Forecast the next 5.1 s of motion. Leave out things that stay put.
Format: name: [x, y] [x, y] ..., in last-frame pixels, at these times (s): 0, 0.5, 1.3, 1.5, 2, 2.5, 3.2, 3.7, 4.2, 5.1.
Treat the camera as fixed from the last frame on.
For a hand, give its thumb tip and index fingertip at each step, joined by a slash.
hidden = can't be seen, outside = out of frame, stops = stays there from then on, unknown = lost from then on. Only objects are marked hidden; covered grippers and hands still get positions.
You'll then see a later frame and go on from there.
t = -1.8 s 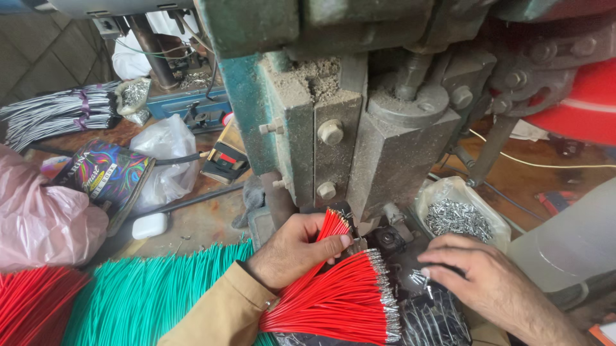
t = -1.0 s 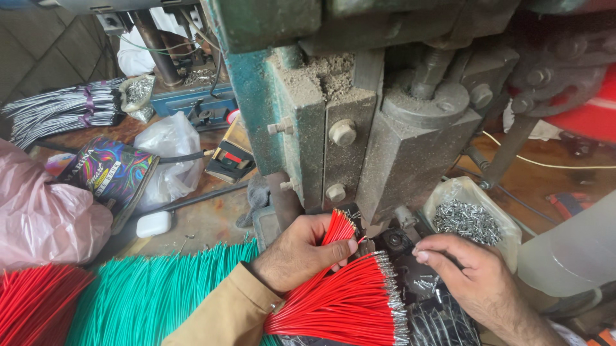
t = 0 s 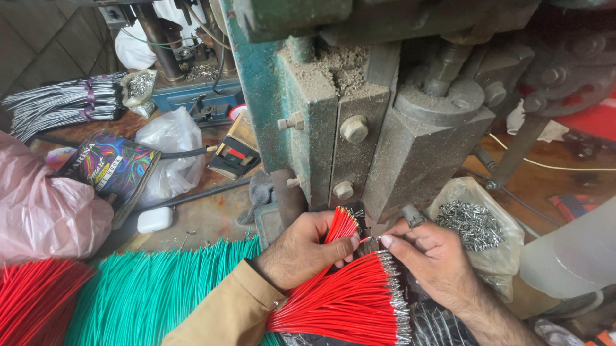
small metal terminal: hidden hidden hidden hidden hidden [431, 272] [415, 248] [379, 237] [372, 239] [370, 238]
left hand: [357, 242]/[356, 247] [358, 243]/[356, 246] [357, 244]/[354, 249] [359, 249]/[360, 248] [360, 258]/[359, 250] [358, 248]/[358, 246] [357, 245]/[357, 248] stops
right hand: [389, 243]/[382, 240] [393, 237]/[385, 237] [383, 242]/[376, 240] [394, 251]/[385, 243] [444, 277]/[437, 267] [441, 277]/[438, 267] [426, 254]/[420, 242] [392, 240]/[386, 240] [382, 242]/[378, 241] [382, 240]/[376, 237]

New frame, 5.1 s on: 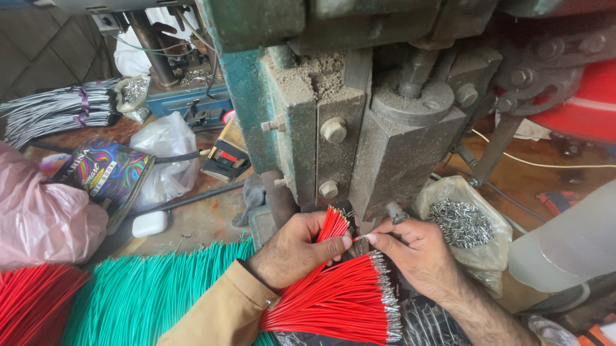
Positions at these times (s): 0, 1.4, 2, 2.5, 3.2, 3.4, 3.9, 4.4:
small metal terminal: hidden hidden hidden hidden hidden [419, 278] [389, 241] [364, 238]
right hand: [373, 239]/[368, 236] [424, 261]/[415, 251] [395, 240]/[385, 235] [376, 242]/[370, 240] [422, 268]/[411, 258] [424, 282]/[420, 274] [403, 250]/[395, 239] [375, 240]/[370, 240]

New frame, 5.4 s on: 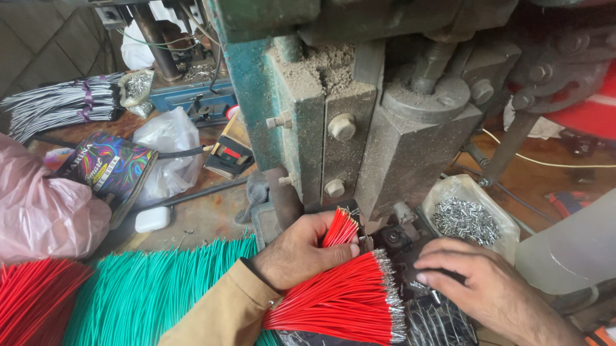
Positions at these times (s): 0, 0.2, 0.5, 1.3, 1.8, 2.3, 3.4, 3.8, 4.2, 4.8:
small metal terminal: hidden [413, 285] [417, 261] [367, 237] hidden hidden hidden hidden hidden hidden
right hand: [422, 278]/[421, 269] [426, 291]/[423, 282] [431, 268]/[426, 261] [379, 239]/[374, 238] [379, 238]/[376, 239] [426, 271]/[417, 261] [387, 234]/[382, 230] [380, 237]/[374, 237] stops

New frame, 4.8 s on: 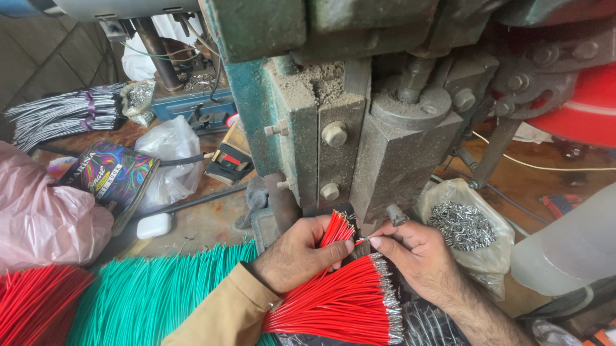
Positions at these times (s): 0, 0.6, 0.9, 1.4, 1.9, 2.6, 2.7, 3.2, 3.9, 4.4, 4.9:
small metal terminal: hidden hidden hidden hidden hidden hidden hidden hidden hidden [429, 281] [409, 251]
right hand: [377, 242]/[371, 239] [377, 242]/[371, 239] [377, 240]/[372, 241] [375, 239]/[369, 239] [375, 239]/[368, 237] [373, 240]/[371, 241] [374, 241]/[370, 240] [374, 240]/[368, 240] [380, 235]/[372, 236] [441, 284]/[432, 272] [426, 257]/[413, 250]

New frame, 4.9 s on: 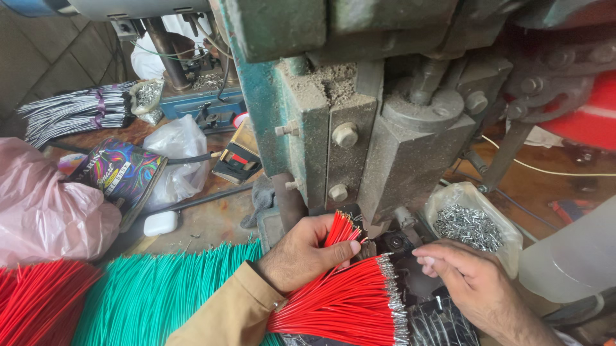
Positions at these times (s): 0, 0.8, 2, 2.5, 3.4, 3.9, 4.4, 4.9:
small metal terminal: [415, 254] [371, 242] hidden hidden hidden hidden hidden hidden
small metal terminal: hidden hidden [399, 257] [372, 241] [378, 254] hidden hidden hidden
small metal terminal: hidden hidden hidden hidden hidden [430, 300] [401, 244] [371, 242]
left hand: [358, 247]/[355, 249] [357, 246]/[357, 248] [357, 246]/[354, 248] [355, 242]/[351, 250] [359, 255]/[357, 252] [361, 260]/[358, 254] [358, 249]/[356, 248] [357, 245]/[355, 249]
right hand: [433, 260]/[419, 253] [382, 244]/[377, 243] [409, 264]/[401, 252] [384, 245]/[378, 242] [395, 259]/[386, 250] [440, 312]/[439, 297] [415, 256]/[406, 244] [382, 245]/[377, 245]

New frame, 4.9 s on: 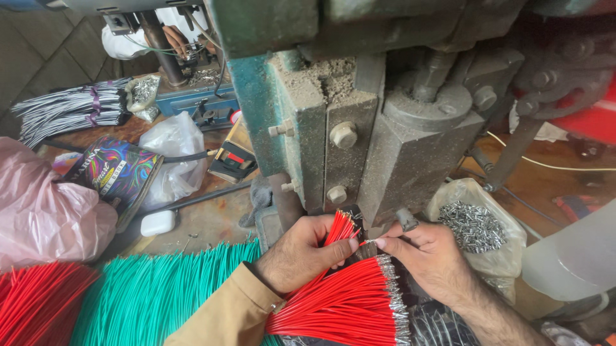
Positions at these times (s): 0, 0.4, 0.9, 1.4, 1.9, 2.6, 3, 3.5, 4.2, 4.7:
small metal terminal: hidden hidden hidden hidden hidden [404, 253] [377, 240] [372, 242] hidden hidden
small metal terminal: hidden hidden hidden hidden hidden hidden hidden hidden [409, 271] [377, 239]
left hand: [357, 245]/[355, 249] [356, 246]/[351, 250] [360, 258]/[357, 252] [356, 245]/[352, 254] stops
right hand: [383, 243]/[377, 243] [385, 245]/[381, 245] [441, 235]/[436, 227] [472, 232]/[460, 221] [436, 280]/[422, 271] [411, 260]/[412, 249] [387, 244]/[382, 242] [383, 244]/[380, 244] [415, 276]/[416, 263] [391, 245]/[385, 239]

